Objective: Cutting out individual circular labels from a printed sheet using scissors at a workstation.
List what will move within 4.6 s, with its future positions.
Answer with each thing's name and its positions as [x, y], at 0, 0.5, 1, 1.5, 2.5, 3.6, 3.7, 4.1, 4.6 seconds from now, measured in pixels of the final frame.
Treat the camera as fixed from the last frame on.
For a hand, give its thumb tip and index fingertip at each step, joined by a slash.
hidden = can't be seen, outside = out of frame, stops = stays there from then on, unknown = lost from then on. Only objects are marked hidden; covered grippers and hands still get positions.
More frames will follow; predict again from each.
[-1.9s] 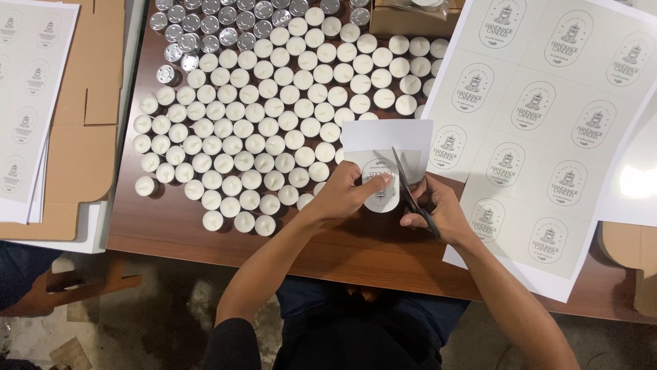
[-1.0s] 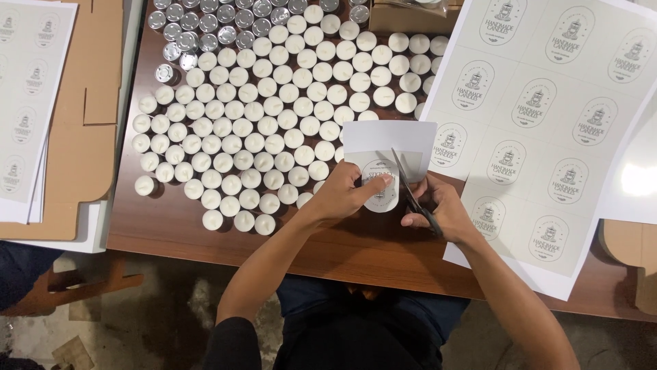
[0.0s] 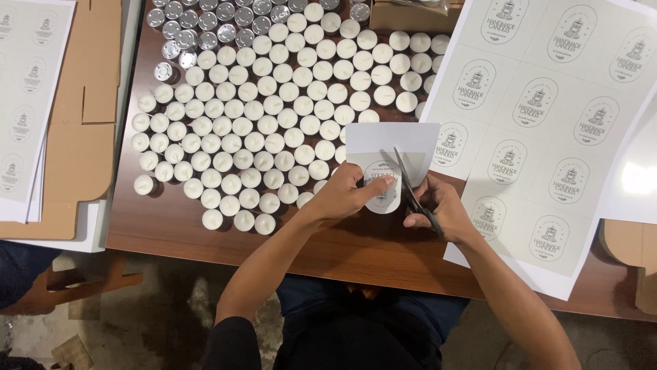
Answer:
left hand: [383, 190]/[391, 193] [380, 190]/[388, 195] [376, 191]/[385, 194] [395, 183]/[391, 202] [397, 167]/[388, 188] [393, 169]/[393, 181] stops

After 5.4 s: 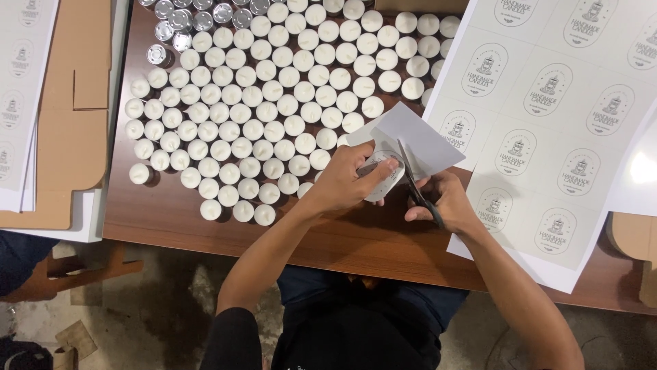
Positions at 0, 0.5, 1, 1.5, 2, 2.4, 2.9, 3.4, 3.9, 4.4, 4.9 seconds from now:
black-handled scissors: [414, 185] [413, 187] [412, 187] [414, 185] [413, 187] [413, 188] [412, 189] [422, 175] [415, 182] stops
small paper piece with one oval label: [399, 151] [398, 153] [398, 153] [399, 153] [400, 153] [398, 156] [397, 157] [417, 140] [406, 147] stops
left hand: [388, 162]/[387, 171] [395, 165]/[393, 174] [397, 164]/[394, 173] [401, 164]/[399, 173] [400, 167]/[398, 172] [398, 170]/[394, 179] [396, 167]/[391, 175] [410, 169]/[398, 151] [408, 154]/[399, 149] stops
right hand: [404, 220]/[416, 193] [403, 222]/[412, 196] [402, 222]/[410, 195] [403, 219]/[411, 192] [401, 220]/[411, 196] [405, 224]/[408, 186] [403, 224]/[414, 168] [402, 202]/[412, 175] [395, 208]/[409, 194] [397, 211]/[407, 191] [396, 208]/[407, 188]

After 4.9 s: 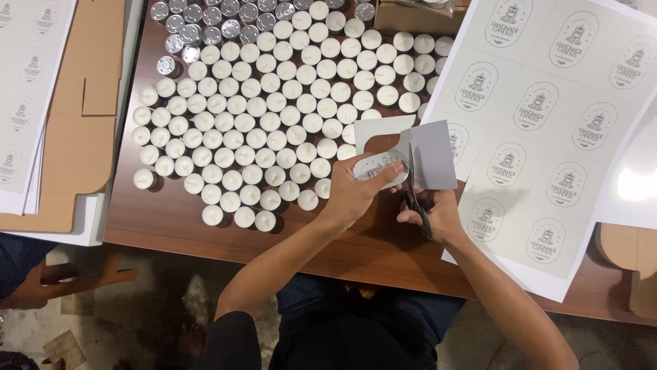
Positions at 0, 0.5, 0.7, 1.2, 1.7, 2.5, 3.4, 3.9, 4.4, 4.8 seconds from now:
right hand: [393, 217]/[404, 198] [396, 217]/[407, 211] [394, 216]/[407, 211] [399, 218]/[410, 209] [398, 220]/[410, 212] [395, 219]/[407, 209] [394, 223]/[409, 215] [391, 224]/[407, 213] [391, 224]/[405, 209] [391, 224]/[405, 208]

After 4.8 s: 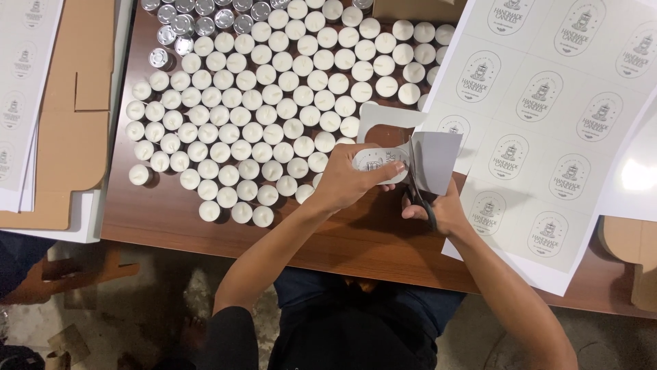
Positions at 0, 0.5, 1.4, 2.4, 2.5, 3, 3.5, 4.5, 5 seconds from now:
right hand: [390, 218]/[405, 202] [392, 220]/[406, 205] [394, 222]/[406, 199] [398, 228]/[409, 188] [399, 228]/[408, 195] [397, 225]/[410, 208] stops

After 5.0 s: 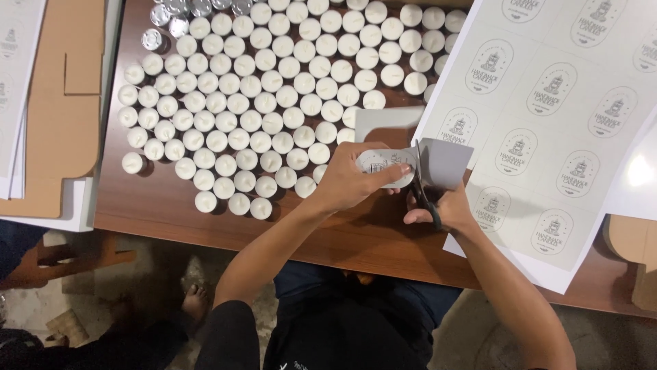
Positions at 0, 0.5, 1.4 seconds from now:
small paper piece with one oval label: [409, 160] [410, 161] [380, 141]
left hand: [403, 170]/[403, 164] [406, 171]/[404, 164] [379, 150]/[378, 145]
right hand: [394, 222]/[412, 200] [393, 225]/[412, 197] [415, 253]/[417, 181]

